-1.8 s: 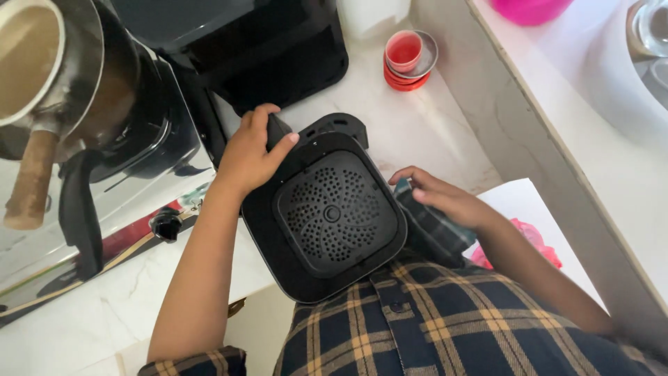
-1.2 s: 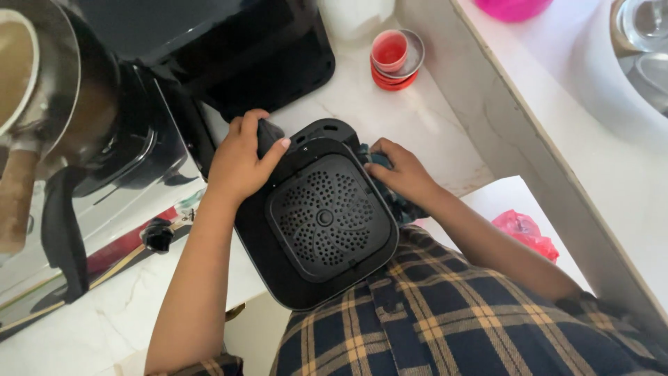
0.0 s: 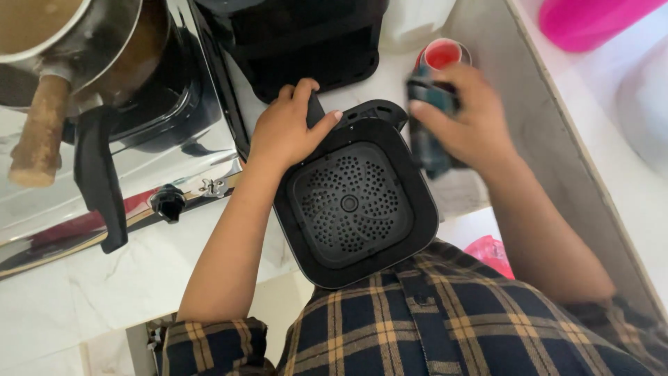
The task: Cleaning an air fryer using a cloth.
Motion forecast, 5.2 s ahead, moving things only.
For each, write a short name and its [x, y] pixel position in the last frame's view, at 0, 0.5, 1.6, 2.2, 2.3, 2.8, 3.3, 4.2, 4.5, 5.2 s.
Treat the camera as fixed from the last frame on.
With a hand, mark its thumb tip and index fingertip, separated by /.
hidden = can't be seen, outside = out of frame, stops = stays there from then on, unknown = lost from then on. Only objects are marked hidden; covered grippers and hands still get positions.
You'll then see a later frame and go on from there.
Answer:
black air fryer basket: [353, 198] [357, 199] [365, 198] [381, 195] [380, 195] [392, 182] [391, 192] [391, 181] [388, 184] [401, 179]
perforated crisper plate: [350, 204] [350, 205] [358, 206] [374, 202] [374, 203] [376, 159] [369, 211] [376, 219] [374, 194] [383, 197]
teal plaid cloth: [430, 123] [414, 127] [403, 120] [398, 125] [402, 125] [356, 190] [383, 149] [344, 183] [372, 144] [334, 131]
left hand: [336, 115]/[312, 89] [319, 110]/[314, 93] [318, 112]/[314, 93] [318, 126]/[315, 111] [316, 124]/[316, 114] [304, 113]/[311, 122] [310, 117]/[311, 121] [284, 109]/[308, 124] [259, 109]/[309, 121] [265, 118]/[306, 107]
right hand: [415, 113]/[429, 87] [363, 118]/[369, 94] [356, 111]/[359, 88] [363, 103]/[360, 73] [363, 104]/[360, 82] [296, 199]/[292, 182] [322, 145]/[323, 131] [300, 187]/[293, 171] [320, 136]/[324, 118] [280, 127]/[279, 106]

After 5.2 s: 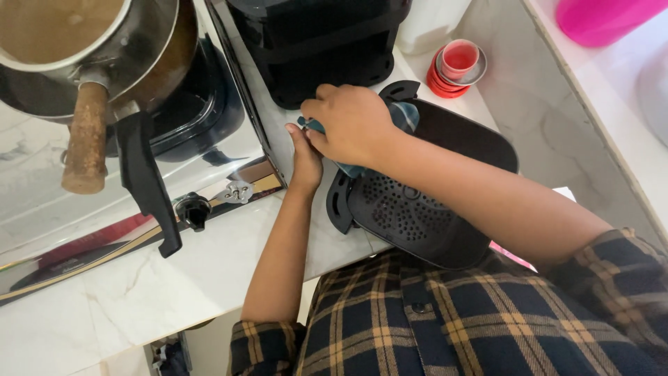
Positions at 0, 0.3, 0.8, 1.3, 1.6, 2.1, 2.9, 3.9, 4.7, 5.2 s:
black air fryer basket: [426, 183] [427, 184] [431, 182] [429, 184] [422, 184] [427, 181] [443, 176] [427, 161] [423, 158] [421, 152]
perforated crisper plate: [407, 201] [406, 214] [418, 184] [409, 212] [414, 193] [418, 189] [436, 180] [415, 182] [424, 177] [420, 161]
teal plaid cloth: [365, 136] [375, 163] [391, 208] [383, 156] [409, 121] [519, 168] [475, 115] [377, 128] [370, 152] [499, 90]
left hand: [288, 126]/[325, 114] [291, 120]/[337, 134] [310, 119]/[342, 140] [323, 118]/[336, 133] [317, 123]/[335, 131] [323, 122]/[340, 130] [331, 156]/[350, 167] [351, 209]/[343, 207] [347, 204]/[341, 209] [347, 206]/[339, 196]
right hand: [311, 134]/[309, 113] [320, 168]/[318, 145] [327, 250]/[321, 236] [340, 151]/[339, 129] [371, 96]/[377, 79] [504, 136]/[516, 119] [427, 111]/[435, 86] [385, 114]/[398, 102] [368, 143]/[385, 116] [545, 62]/[525, 57]

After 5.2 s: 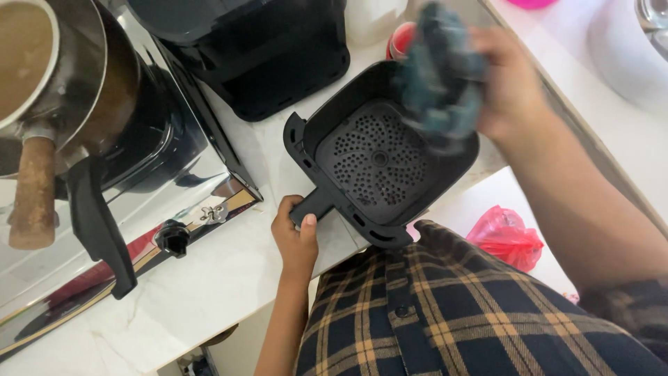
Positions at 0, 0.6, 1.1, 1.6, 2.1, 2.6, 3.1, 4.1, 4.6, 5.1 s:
black air fryer basket: [381, 149] [442, 122] stops
perforated crisper plate: [379, 159] [402, 154] [389, 161] [389, 161] [388, 161] [388, 160] [391, 153] [410, 136] [350, 129] [331, 117]
teal plaid cloth: [440, 78] [521, 165] [517, 174] [515, 175] [513, 177] [511, 178] [513, 180] [545, 179] [530, 131] [335, 174]
left hand: [313, 215]/[307, 205] [387, 170]/[393, 158] [380, 175]/[381, 165] [378, 178]/[381, 163] [373, 185]/[381, 164] [373, 181]/[381, 163] [387, 179]/[385, 156] [400, 171]/[397, 144] [370, 145]/[369, 127] [316, 151]/[325, 137]
right hand: [478, 45]/[459, 42] [510, 167]/[495, 125] [501, 176]/[481, 141] [496, 175]/[483, 145] [494, 175]/[480, 146] [492, 175]/[479, 145] [496, 176]/[484, 147] [565, 171]/[549, 118] [591, 113]/[550, 52] [322, 218]/[306, 146]

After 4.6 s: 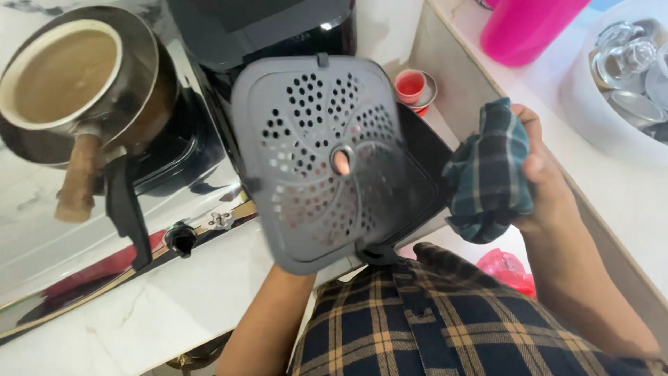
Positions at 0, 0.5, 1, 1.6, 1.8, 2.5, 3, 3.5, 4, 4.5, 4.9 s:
perforated crisper plate: [336, 161] [323, 149] [328, 184] [312, 170] [304, 161] [324, 155] [346, 161] [331, 151] [342, 149] [362, 152] [358, 205]
teal plaid cloth: [488, 172] [314, 198] [335, 130] [321, 169] [316, 224] [431, 200] [454, 213] [476, 215] [454, 154] [416, 89] [364, 121]
left hand: [352, 175]/[354, 160] [308, 177]/[317, 165] [269, 202]/[282, 194] [270, 205]/[286, 198] [271, 208]/[288, 201] [269, 170]/[296, 159] [246, 176]/[302, 150] [285, 205]/[297, 176] [344, 235]/[347, 198] [352, 251]/[356, 252] [357, 242]/[370, 229]
right hand: [530, 161]/[507, 108] [302, 234]/[291, 174] [319, 161]/[313, 94] [311, 188]/[294, 125] [317, 235]/[291, 184] [431, 168]/[384, 150] [435, 212]/[439, 167] [470, 238]/[471, 171] [429, 189]/[481, 123] [393, 115]/[430, 62] [342, 146]/[353, 89]

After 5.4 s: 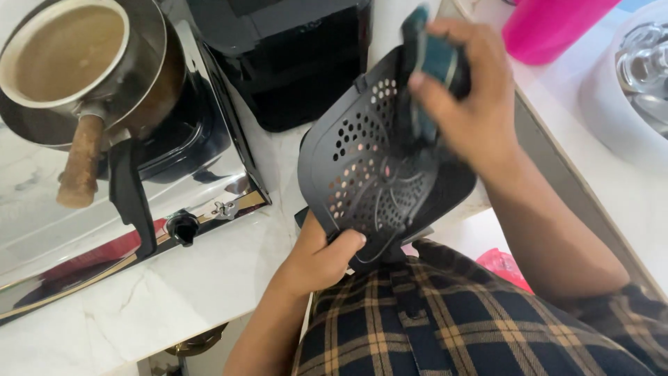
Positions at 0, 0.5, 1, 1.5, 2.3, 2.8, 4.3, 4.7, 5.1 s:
perforated crisper plate: [376, 167] [332, 148] [310, 136] [288, 130] [323, 135] [440, 165] [409, 176] [415, 173] [399, 156]
teal plaid cloth: [433, 78] [393, 153] [389, 184] [381, 203] [457, 161] [535, 198] [559, 232] [558, 229] [555, 220]
left hand: [357, 237]/[372, 224] [327, 226]/[334, 213] [330, 205]/[307, 159] [306, 201]/[273, 170] [302, 208]/[290, 164] [389, 174]/[399, 168] [471, 139]/[443, 132] [471, 141]/[468, 98] [438, 202]/[434, 135]
right hand: [417, 88]/[433, 38] [382, 160]/[383, 123] [376, 192]/[371, 154] [369, 215]/[358, 179] [457, 154]/[452, 109] [539, 215]/[545, 98] [563, 237]/[545, 178] [565, 234]/[545, 178] [562, 226]/[543, 170]

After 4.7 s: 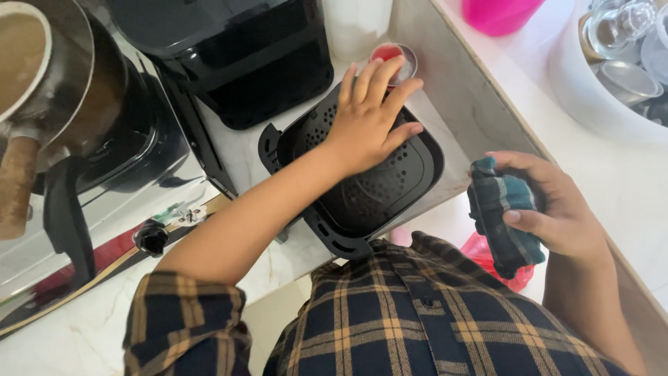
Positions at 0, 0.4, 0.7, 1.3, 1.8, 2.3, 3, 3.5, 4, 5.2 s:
black air fryer basket: [358, 167] [358, 167] [358, 167] [358, 167] [358, 167] [358, 167] [358, 167] [358, 167] [358, 167] [346, 149]
perforated crisper plate: [365, 167] [350, 150] [354, 163] [350, 163] [351, 164] [350, 165] [351, 164] [356, 171] [357, 168] [347, 159]
teal plaid cloth: [505, 216] [502, 208] [497, 206] [497, 207] [478, 203] [470, 203] [465, 201] [461, 201] [460, 200] [449, 185]
left hand: [418, 130]/[411, 84] [393, 194]/[384, 125] [388, 205]/[380, 149] [384, 202]/[395, 149] [382, 194]/[398, 151] [383, 194]/[400, 157] [383, 197]/[397, 156] [351, 200]/[346, 154] [360, 208]/[345, 155] [290, 194]/[270, 175]
right hand: [512, 222]/[492, 164] [509, 213]/[489, 156] [503, 213]/[482, 154] [504, 212]/[486, 157] [475, 207]/[460, 160] [467, 207]/[451, 163] [460, 203]/[445, 159] [455, 203]/[441, 160] [456, 202]/[440, 161] [450, 188]/[452, 144]

